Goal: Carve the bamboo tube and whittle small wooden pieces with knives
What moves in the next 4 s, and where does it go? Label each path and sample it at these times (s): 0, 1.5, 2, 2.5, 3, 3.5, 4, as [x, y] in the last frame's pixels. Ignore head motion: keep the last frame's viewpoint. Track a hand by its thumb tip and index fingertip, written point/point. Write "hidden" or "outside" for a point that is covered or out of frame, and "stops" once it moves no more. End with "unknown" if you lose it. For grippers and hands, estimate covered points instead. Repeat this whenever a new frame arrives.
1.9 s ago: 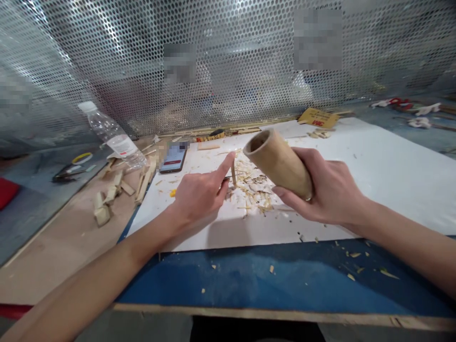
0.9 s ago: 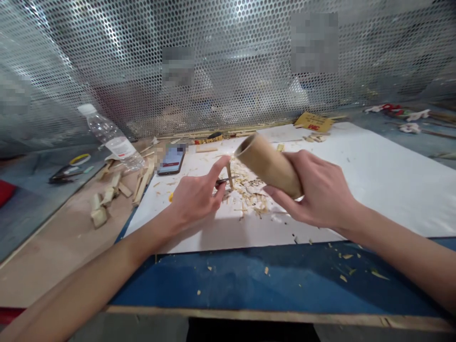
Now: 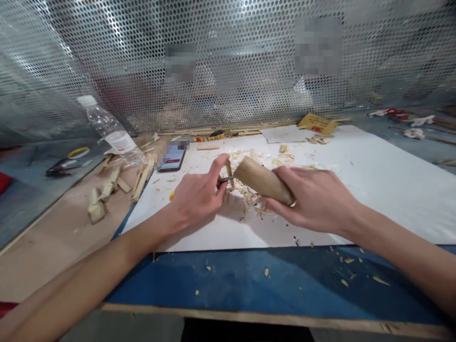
bamboo tube: [264, 181] hidden [273, 158] [265, 174] [271, 190] stops

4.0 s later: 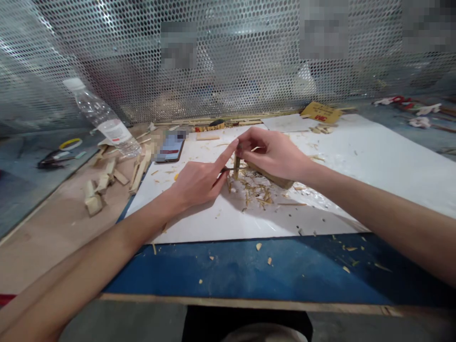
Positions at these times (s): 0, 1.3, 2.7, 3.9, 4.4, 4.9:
bamboo tube: [276, 178] [276, 166] [290, 157] stops
yellow utility knife: [225, 170] [223, 172] [212, 172] [187, 217] [251, 143] hidden
small pointed bamboo piece: [237, 164] [237, 163] [228, 163] [212, 165] [213, 147] [212, 151]
left hand: [225, 175]/[233, 142] [223, 176]/[234, 142] [219, 172]/[226, 150] [212, 164]/[209, 156] [208, 157]/[197, 155] [206, 152]/[206, 161]
right hand: [241, 153]/[238, 151] [277, 186]/[280, 161] [238, 167]/[238, 171] [201, 193]/[209, 202] [243, 160]/[249, 173] unknown

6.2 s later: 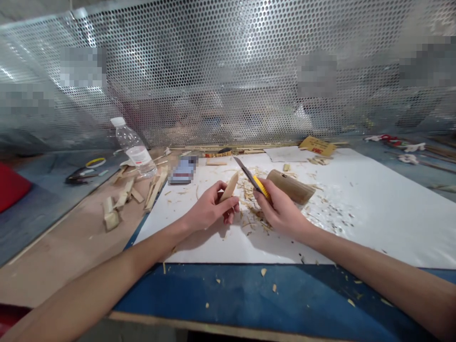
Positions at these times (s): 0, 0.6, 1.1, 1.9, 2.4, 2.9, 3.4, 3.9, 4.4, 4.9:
yellow utility knife: [256, 183] [258, 188] [251, 198] [249, 200] [250, 201] [250, 201] [250, 201] [249, 199] [250, 205] [250, 199]
left hand: [240, 199]/[232, 197] [229, 190]/[233, 195] [237, 197]/[231, 203] [245, 198]/[238, 204] [248, 199]/[231, 208] [249, 201]/[232, 210] [250, 199]/[230, 214] [251, 197]/[228, 209] [248, 204]/[224, 222] [247, 197]/[230, 210]
right hand: [255, 195]/[249, 188] [256, 199]/[250, 184] [246, 204]/[245, 194] [247, 205]/[244, 194] [247, 206]/[243, 194] [247, 205]/[243, 194] [247, 205]/[241, 190] [247, 203]/[242, 191] [246, 209]/[240, 197] [247, 204]/[242, 195]

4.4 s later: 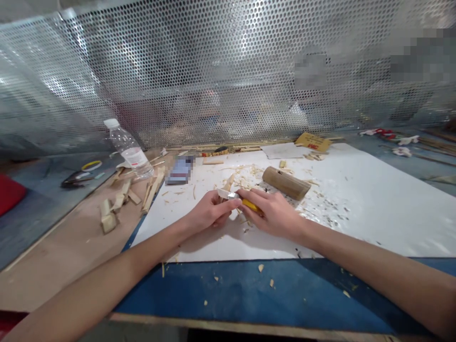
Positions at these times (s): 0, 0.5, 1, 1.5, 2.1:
yellow utility knife: [245, 202] [246, 197] [252, 194] stops
small pointed bamboo piece: [225, 191] [223, 188] [227, 192] [245, 212] [245, 212]
left hand: [243, 202]/[219, 220] [242, 194]/[225, 208] [241, 200]/[230, 201] [231, 201]/[234, 201] [198, 162]/[182, 158]
right hand: [241, 207]/[236, 195] [242, 202]/[238, 193] [246, 199]/[243, 190] [249, 200]/[245, 192] [249, 199]/[245, 192]

